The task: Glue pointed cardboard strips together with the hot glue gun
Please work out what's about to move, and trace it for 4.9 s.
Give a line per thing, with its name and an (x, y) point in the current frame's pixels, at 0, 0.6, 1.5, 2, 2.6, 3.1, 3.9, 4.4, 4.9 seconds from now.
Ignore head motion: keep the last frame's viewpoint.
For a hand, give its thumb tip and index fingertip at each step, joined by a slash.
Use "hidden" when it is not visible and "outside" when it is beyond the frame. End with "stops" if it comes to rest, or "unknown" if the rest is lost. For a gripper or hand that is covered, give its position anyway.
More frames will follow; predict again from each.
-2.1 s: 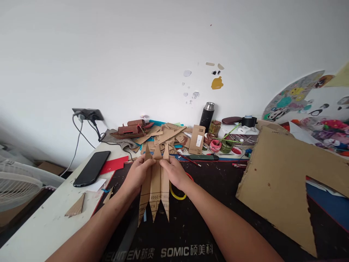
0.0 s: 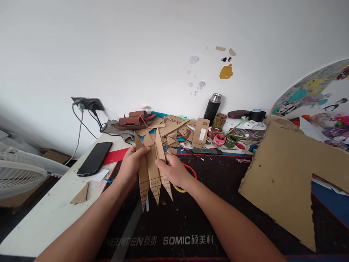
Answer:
pointed cardboard strip assembly: (152, 167) (160, 160) (153, 157) (154, 159) (155, 162) (154, 161) (159, 172) (159, 175) (161, 171)
left hand: (152, 148)/(149, 145) (153, 146)/(158, 151) (150, 141)/(159, 146) unknown
right hand: (155, 160)/(153, 162) (162, 153)/(163, 159) (160, 148)/(148, 161) (155, 154)/(156, 165) (151, 158)/(156, 166) (151, 159)/(152, 164) (165, 145)/(157, 153) (169, 141)/(162, 154) (164, 145)/(159, 156)

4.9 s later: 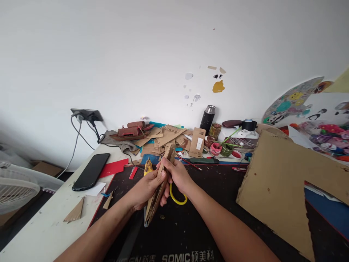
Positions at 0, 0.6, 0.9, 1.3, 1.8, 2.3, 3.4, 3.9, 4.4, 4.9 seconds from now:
pointed cardboard strip assembly: (160, 183) (161, 183) (162, 183) (161, 183) (162, 184) (162, 184) (161, 169) (159, 166) (154, 167) (157, 171)
left hand: (168, 170)/(170, 182) (176, 181)/(169, 194) (177, 182)/(169, 192) (177, 182)/(168, 192) (178, 182)/(168, 195) (177, 182)/(168, 196) (165, 166)/(166, 169) (158, 163)/(158, 162) (155, 161)/(156, 160) (151, 156)/(160, 160)
right hand: (163, 157)/(157, 167) (159, 162)/(154, 171) (159, 162)/(156, 171) (159, 163)/(156, 172) (159, 164)/(156, 172) (159, 164)/(158, 172) (165, 155)/(164, 165) (163, 157)/(170, 168) (158, 161)/(158, 168) (160, 159)/(161, 166)

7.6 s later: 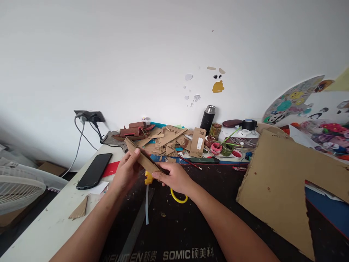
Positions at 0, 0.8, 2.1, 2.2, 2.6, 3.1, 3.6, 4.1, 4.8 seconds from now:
left hand: (141, 149)/(144, 151) (143, 149)/(144, 154) (144, 149)/(145, 155) (144, 150)/(146, 153) (152, 155)/(156, 160) (133, 146)/(153, 145) (131, 146)/(154, 147) (130, 146)/(151, 147) (132, 148)/(149, 152)
right hand: (152, 173)/(150, 171) (152, 174)/(150, 174) (151, 175)/(149, 175) (151, 174)/(149, 176) (152, 173)/(149, 178) (155, 168)/(147, 178) (157, 165)/(141, 179) (156, 167)/(141, 180) (155, 171)/(141, 182)

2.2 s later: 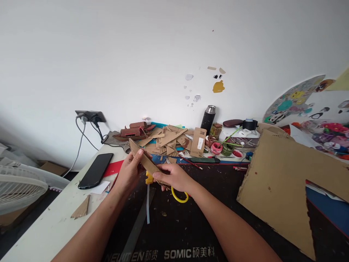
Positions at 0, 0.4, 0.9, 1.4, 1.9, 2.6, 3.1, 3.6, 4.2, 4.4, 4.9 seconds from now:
pointed cardboard strip assembly: (148, 163) (149, 165) (148, 161) (147, 162) (146, 163) (146, 163) (151, 154) (148, 157) (149, 159) stops
left hand: (145, 150)/(147, 153) (153, 155)/(156, 160) (134, 146)/(154, 145) (132, 146)/(154, 147) (131, 146)/(152, 147) (133, 147)/(150, 152) (138, 149)/(154, 150) (152, 153)/(153, 154) (155, 155)/(158, 156) stops
right hand: (152, 174)/(150, 175) (153, 173)/(150, 177) (156, 167)/(148, 177) (158, 165)/(142, 179) (157, 167)/(142, 180) (156, 171)/(142, 181) (153, 167)/(155, 170) (151, 173)/(155, 168) (153, 172)/(156, 177) stops

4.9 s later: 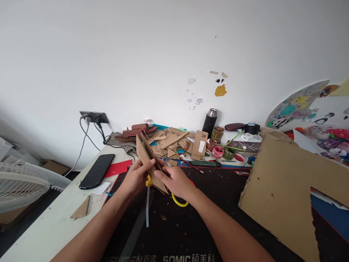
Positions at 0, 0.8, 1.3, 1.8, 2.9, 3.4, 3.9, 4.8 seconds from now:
pointed cardboard strip assembly: (151, 164) (156, 164) (158, 169) (158, 171) (159, 178) (160, 177) (159, 177) (155, 183)
left hand: (156, 159)/(160, 160) (155, 158)/(157, 158) (158, 162)/(160, 157) (161, 163)/(161, 166) (161, 165)/(166, 167) (162, 166)/(167, 166) (162, 166)/(166, 165) (161, 168)/(161, 168)
right hand: (154, 172)/(159, 180) (162, 161)/(164, 172) (163, 160)/(164, 172) (159, 165)/(163, 172) (158, 169)/(160, 176) (156, 171)/(159, 175) (155, 172)/(159, 176) (151, 178)/(155, 180)

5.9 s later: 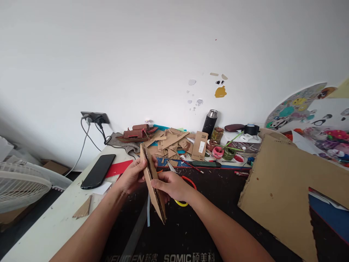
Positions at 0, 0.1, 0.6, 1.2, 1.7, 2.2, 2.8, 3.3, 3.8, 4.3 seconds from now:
pointed cardboard strip assembly: (153, 183) (153, 182) (151, 178) (150, 178) (150, 179) (151, 176) (151, 173) (146, 180) stops
left hand: (148, 159)/(155, 161) (149, 159)/(155, 161) (147, 154)/(149, 158) (147, 151)/(147, 160) (146, 151)/(148, 159) (148, 157)/(153, 152) (160, 163)/(156, 156) (127, 144)/(142, 156) (132, 145)/(140, 160) (131, 147)/(140, 160)
right hand: (150, 181)/(149, 187) (151, 181)/(152, 188) (153, 177)/(153, 187) (151, 180)/(150, 191) (148, 183)/(151, 190) (149, 180)/(152, 186) (148, 181)/(153, 188) (144, 187)/(151, 193) (142, 190)/(151, 195) (142, 190)/(151, 195)

